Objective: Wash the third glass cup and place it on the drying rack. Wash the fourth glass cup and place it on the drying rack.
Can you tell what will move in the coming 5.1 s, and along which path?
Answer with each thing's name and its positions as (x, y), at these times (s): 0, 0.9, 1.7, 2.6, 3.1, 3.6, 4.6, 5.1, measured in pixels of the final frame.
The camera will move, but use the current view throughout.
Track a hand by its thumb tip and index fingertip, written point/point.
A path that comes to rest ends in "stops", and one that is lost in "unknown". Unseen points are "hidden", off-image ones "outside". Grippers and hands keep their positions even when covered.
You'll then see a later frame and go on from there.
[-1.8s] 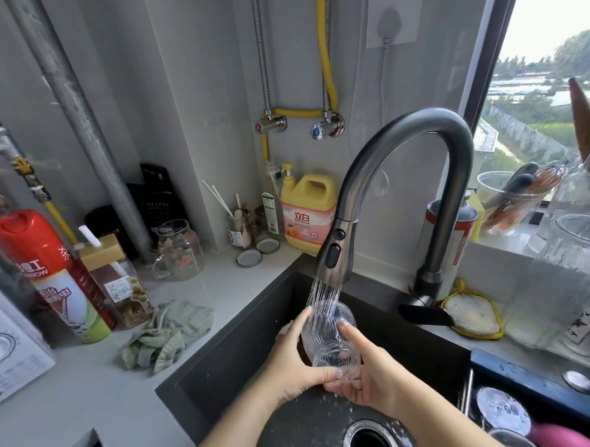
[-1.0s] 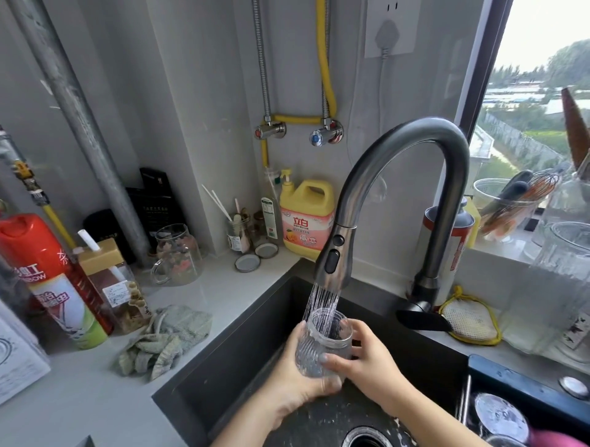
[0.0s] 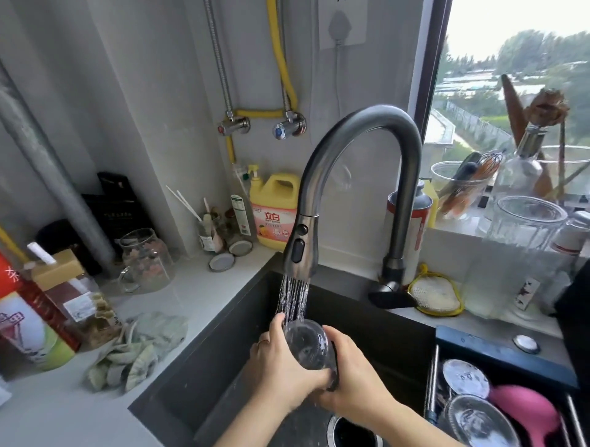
ribbed clear glass cup: (309, 351) outside outside hidden hidden hidden hidden hidden
smooth clear glass jar cup: hidden (310, 361) (310, 361) (290, 357) (278, 355) (274, 346) (266, 334) (281, 326)
left hand: (331, 365)/(278, 306) outside/(406, 432) (360, 433)/(364, 417) (290, 376)/(287, 364) (302, 389)/(258, 334) (299, 378)/(270, 324) (289, 351)/(253, 308) (304, 345)/(263, 301)
right hand: (302, 389)/(315, 320) outside outside (310, 368)/(304, 355) (284, 347)/(279, 351) (279, 331)/(295, 348) (258, 325)/(253, 323) (272, 314)/(285, 334)

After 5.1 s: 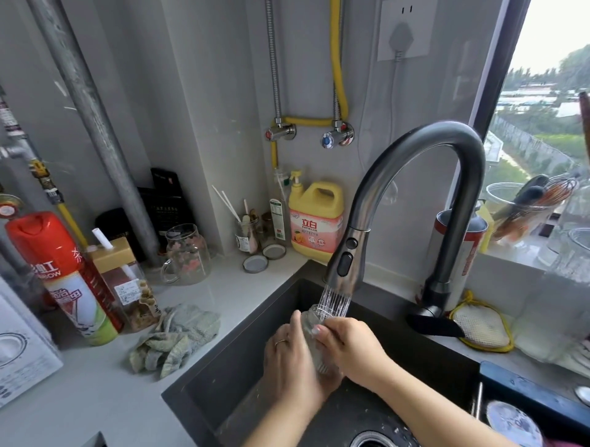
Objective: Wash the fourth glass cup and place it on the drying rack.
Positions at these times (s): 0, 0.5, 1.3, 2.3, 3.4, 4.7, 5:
smooth clear glass jar cup: (319, 339) (317, 337) (319, 339) (329, 353) (329, 361) (405, 383) (405, 382)
left hand: (339, 362)/(299, 310) (340, 372)/(318, 321) (344, 367)/(299, 314) (318, 332)/(308, 307) (354, 385)/(310, 317) (435, 416)/(390, 348) (432, 415)/(393, 353)
right hand: (310, 325)/(323, 348) (319, 336)/(332, 348) (337, 310)/(325, 331) (320, 355)/(321, 352) (322, 400)/(331, 330) (440, 398)/(446, 348) (465, 411)/(455, 349)

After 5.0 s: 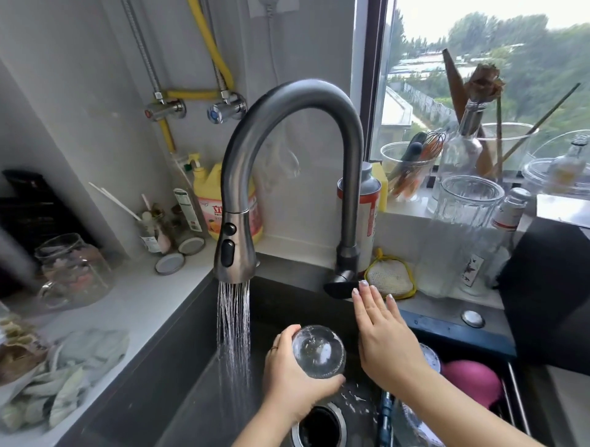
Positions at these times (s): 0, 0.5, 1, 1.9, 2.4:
smooth clear glass jar cup: (318, 354) (320, 361) (365, 420) outside outside
left hand: (344, 377)/(308, 328) (348, 390)/(307, 330) outside/(359, 371) outside/(443, 442) outside
right hand: (376, 361)/(364, 308) (364, 320)/(356, 276) outside/(380, 376) outside outside

